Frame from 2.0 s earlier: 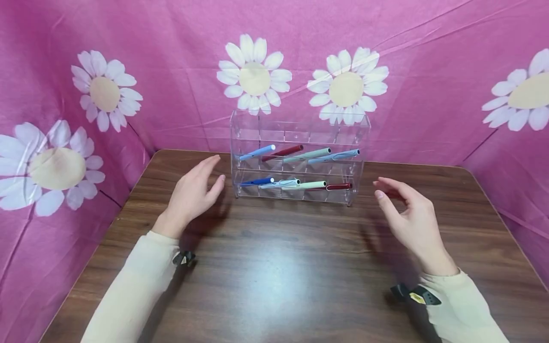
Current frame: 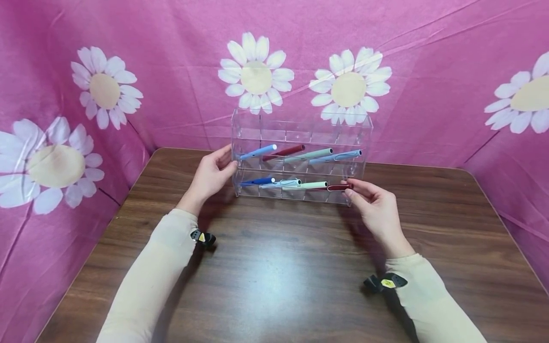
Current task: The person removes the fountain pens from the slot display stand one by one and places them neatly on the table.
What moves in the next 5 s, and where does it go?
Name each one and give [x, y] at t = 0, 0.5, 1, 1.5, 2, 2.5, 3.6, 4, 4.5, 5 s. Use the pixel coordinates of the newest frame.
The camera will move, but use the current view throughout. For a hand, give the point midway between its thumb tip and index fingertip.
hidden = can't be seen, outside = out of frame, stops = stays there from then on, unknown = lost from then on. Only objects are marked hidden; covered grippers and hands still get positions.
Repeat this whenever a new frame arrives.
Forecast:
dark red fountain pen: [332, 188] [333, 188] [335, 187] [344, 181] [350, 180] [358, 185] [373, 208] [371, 214] [370, 219] [367, 223]
right hand: [354, 187] [358, 186] [364, 182] [375, 177] [383, 171] [389, 171] [389, 181] [384, 185] [378, 191] [371, 197]

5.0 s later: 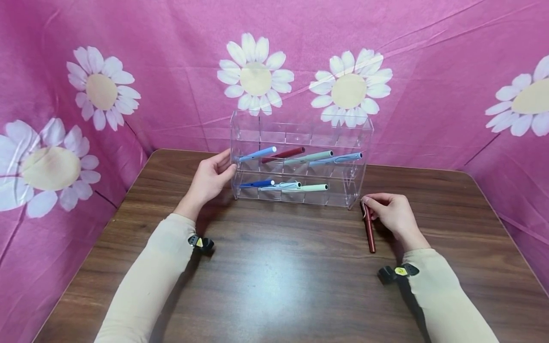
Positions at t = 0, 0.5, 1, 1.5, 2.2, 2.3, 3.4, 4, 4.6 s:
right hand: [371, 199] [370, 201] [373, 200] [382, 192] [384, 186] [384, 185] [380, 168] [374, 161] [367, 155]

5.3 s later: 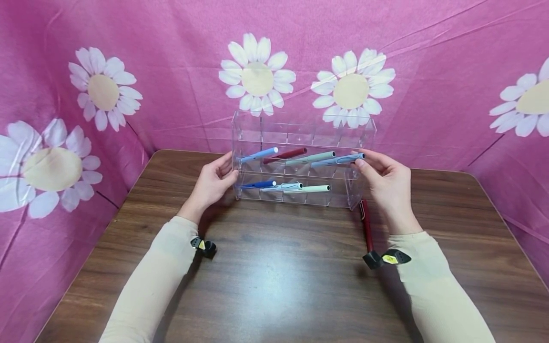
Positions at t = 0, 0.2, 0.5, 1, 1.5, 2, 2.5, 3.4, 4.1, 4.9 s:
light blue fountain pen with black cap tip: [339, 160] [340, 160] [342, 158] [348, 156] [359, 152] [370, 153] [373, 162] [381, 185] [382, 196] [383, 209]
right hand: [366, 155] [368, 155] [372, 154] [379, 152] [394, 148] [408, 147] [413, 148] [412, 157] [411, 166] [402, 180]

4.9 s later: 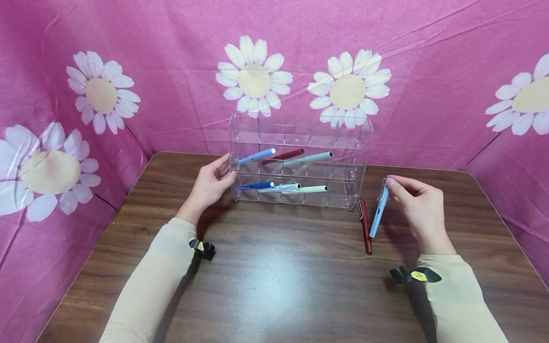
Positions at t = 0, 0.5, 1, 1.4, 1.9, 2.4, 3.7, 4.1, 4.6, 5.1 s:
light blue fountain pen with black cap tip: [380, 209] [376, 216] [375, 222] [372, 226] [371, 226] stops
right hand: [399, 179] [390, 186] [384, 195] [381, 200] [381, 202] [381, 202] [383, 192] [382, 190] [378, 186] [369, 185]

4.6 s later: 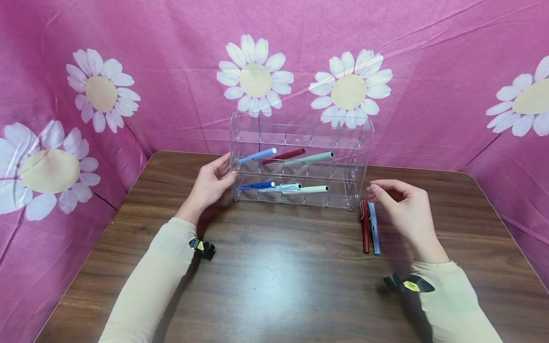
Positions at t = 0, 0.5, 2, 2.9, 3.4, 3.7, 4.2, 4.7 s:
right hand: [380, 187] [370, 186] [341, 187] [329, 189] [328, 188] [329, 188] [332, 187] [341, 183]

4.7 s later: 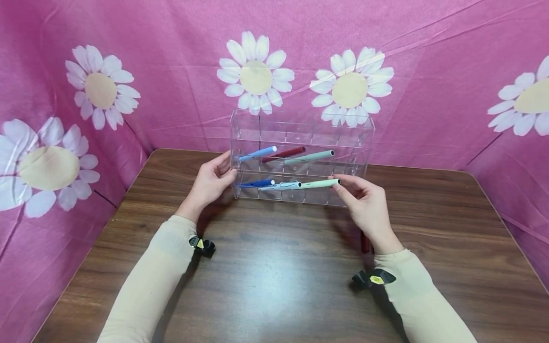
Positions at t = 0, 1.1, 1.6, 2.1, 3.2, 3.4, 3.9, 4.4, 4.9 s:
pale mint green fountain pen: [316, 185] [332, 179] [341, 184] [350, 188] [374, 201] [377, 202] [382, 208] [385, 216] [381, 221]
right hand: [341, 182] [364, 172] [372, 171] [382, 171] [399, 174] [401, 175] [402, 180] [400, 187] [394, 192]

